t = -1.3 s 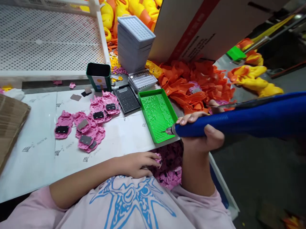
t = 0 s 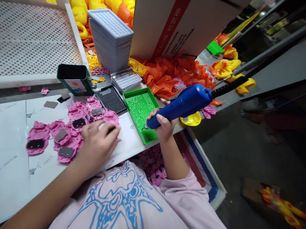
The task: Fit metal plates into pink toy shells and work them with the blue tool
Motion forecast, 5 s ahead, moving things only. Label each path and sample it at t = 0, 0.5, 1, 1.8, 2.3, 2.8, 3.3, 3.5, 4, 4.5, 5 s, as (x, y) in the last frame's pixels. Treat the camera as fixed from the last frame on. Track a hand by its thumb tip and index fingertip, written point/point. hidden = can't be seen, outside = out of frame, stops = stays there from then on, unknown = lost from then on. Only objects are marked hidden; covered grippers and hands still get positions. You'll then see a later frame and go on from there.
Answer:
blue electric screwdriver: (183, 106) (204, 110) (185, 108) (180, 108) (189, 109) (173, 112) (167, 115) (163, 123) (187, 111) (181, 105) (180, 105)
pink toy shell with black plate: (111, 123) (125, 141) stops
left hand: (116, 136)/(119, 130) (126, 154)/(130, 150) (126, 155)/(131, 149) (126, 155)/(131, 148) (127, 155)/(128, 144) (127, 154)/(127, 143) (128, 154)/(127, 143) (131, 154)/(128, 142) (127, 151)/(128, 142) (128, 148)/(124, 137) (126, 146)/(124, 137)
right hand: (157, 115)/(161, 104) (170, 119)/(164, 118) (157, 119)/(155, 117) (157, 117)/(160, 110) (163, 117)/(166, 107) (150, 124)/(149, 119) (141, 127)/(142, 122) (133, 135)/(138, 122) (158, 120)/(154, 117) (156, 115)/(161, 104) (154, 116)/(157, 113)

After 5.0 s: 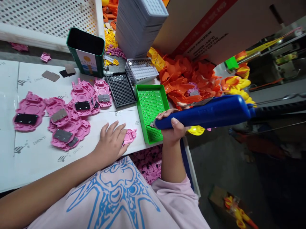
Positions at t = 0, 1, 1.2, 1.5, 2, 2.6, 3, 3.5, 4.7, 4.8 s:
blue electric screwdriver: (206, 113) (200, 125) (197, 123) (194, 122) (188, 130) (243, 149) (213, 116) (203, 111) (201, 107) (201, 107)
pink toy shell with black plate: (129, 136) (128, 138) (128, 138) (129, 138) (129, 137) (140, 158) hidden hidden hidden hidden
pink toy shell with black plate: (82, 102) (82, 102) (82, 102) (82, 102) (82, 102) (82, 102) (82, 102) (84, 90) (130, 136) (130, 136)
left hand: (128, 141)/(127, 131) (127, 143)/(127, 133) (127, 143)/(128, 133) (127, 143)/(127, 132) (127, 145)/(127, 132) (135, 169)/(143, 156) (99, 116)/(100, 100) (91, 108)/(92, 101) (129, 151)/(133, 140) (130, 151)/(133, 139)
right hand: (172, 118)/(173, 114) (166, 131)/(164, 122) (165, 130)/(168, 119) (163, 129)/(165, 118) (145, 137)/(151, 122) (197, 148)/(200, 136) (183, 116)/(188, 107) (173, 113)/(179, 103) (172, 111)/(178, 101) (171, 112)/(177, 101)

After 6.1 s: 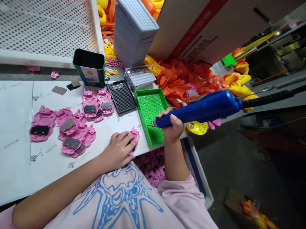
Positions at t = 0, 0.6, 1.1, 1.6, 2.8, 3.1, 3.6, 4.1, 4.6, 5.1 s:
blue electric screwdriver: (199, 110) (210, 111) (199, 118) (189, 117) (202, 107) (197, 107) (197, 108) (199, 108) (217, 121) (195, 121)
left hand: (134, 155)/(137, 143) (133, 155)/(137, 143) (134, 154)/(137, 144) (133, 154)/(138, 144) (127, 152)/(138, 143) (126, 151)/(136, 143) (132, 151)/(136, 143) (132, 150)/(136, 139) (133, 148)/(134, 136) (133, 148)/(134, 136)
right hand: (170, 116)/(175, 108) (179, 116)/(182, 105) (169, 125)/(166, 120) (162, 124)/(163, 115) (172, 113)/(178, 104) (169, 111)/(175, 103) (168, 113)/(174, 105) (170, 113)/(175, 103) (179, 130)/(176, 121) (166, 130)/(166, 123)

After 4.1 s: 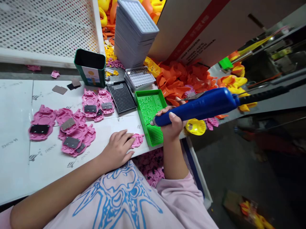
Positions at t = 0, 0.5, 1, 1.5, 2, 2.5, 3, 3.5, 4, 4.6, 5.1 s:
blue electric screwdriver: (197, 107) (215, 120) (194, 120) (193, 132) (190, 132) (225, 120) (195, 107) (194, 108) (229, 115) (195, 109) (212, 109)
pink toy shell with black plate: (136, 140) (135, 141) (135, 140) (135, 141) (131, 145) hidden hidden hidden hidden hidden hidden
pink toy shell with grey plate: (106, 102) (106, 102) (106, 102) (106, 102) (106, 102) (106, 102) (105, 98) (123, 110) (131, 136) stops
left hand: (132, 150)/(135, 139) (132, 147)/(133, 136) (133, 147)/(133, 136) (133, 148)/(134, 137) (127, 151)/(130, 141) (135, 149)/(140, 139) (113, 111)/(113, 100) (125, 125)/(130, 118) (129, 150)/(136, 145) (130, 151)/(132, 140) (129, 154)/(134, 142)
right hand: (170, 113)/(175, 103) (179, 128)/(176, 120) (166, 129)/(166, 122) (155, 138)/(157, 127) (162, 141)/(161, 131) (187, 124)/(192, 113) (170, 113)/(173, 103) (167, 115)/(172, 105) (190, 117)/(186, 106) (167, 115)/(169, 111) (178, 114)/(182, 102)

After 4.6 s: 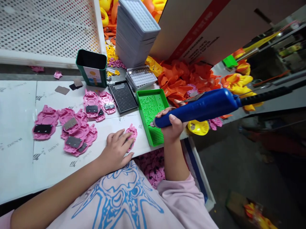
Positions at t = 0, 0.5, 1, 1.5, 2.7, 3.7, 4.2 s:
blue electric screwdriver: (198, 109) (216, 109) (207, 120) (184, 124) (190, 105) (201, 105) (189, 105)
pink toy shell with grey plate: (131, 135) (132, 137) (133, 141) stops
right hand: (170, 115)/(171, 111) (180, 115)/(185, 102) (172, 127)/(170, 117) (152, 131)/(154, 122) (169, 107)/(167, 109) (174, 107)/(172, 108) (167, 107)/(165, 110)

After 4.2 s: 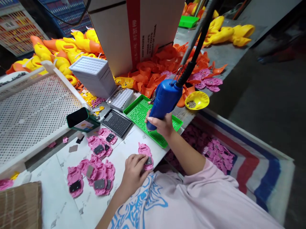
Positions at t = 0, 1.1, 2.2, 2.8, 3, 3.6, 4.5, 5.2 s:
blue electric screwdriver: (163, 104) (187, 104) (156, 125) (213, 116) (236, 113) (167, 101) (195, 107) (158, 126)
pink toy shell with grey plate: (146, 157) (146, 157) (147, 159) (171, 177) (176, 180) hidden hidden hidden
pink toy shell with brownish plate: (88, 170) (88, 170) (88, 170) (88, 170) (88, 170) (87, 170) (140, 157) (141, 157)
left hand: (149, 168)/(147, 158) (150, 168)/(149, 157) (151, 170)/(151, 160) (173, 197)/(173, 177) (169, 191)/(168, 171) (96, 171)/(92, 165) (147, 173)/(148, 165) (149, 173)/(149, 165)
right hand: (147, 117)/(149, 118) (155, 130)/(153, 118) (135, 148)/(137, 141) unknown

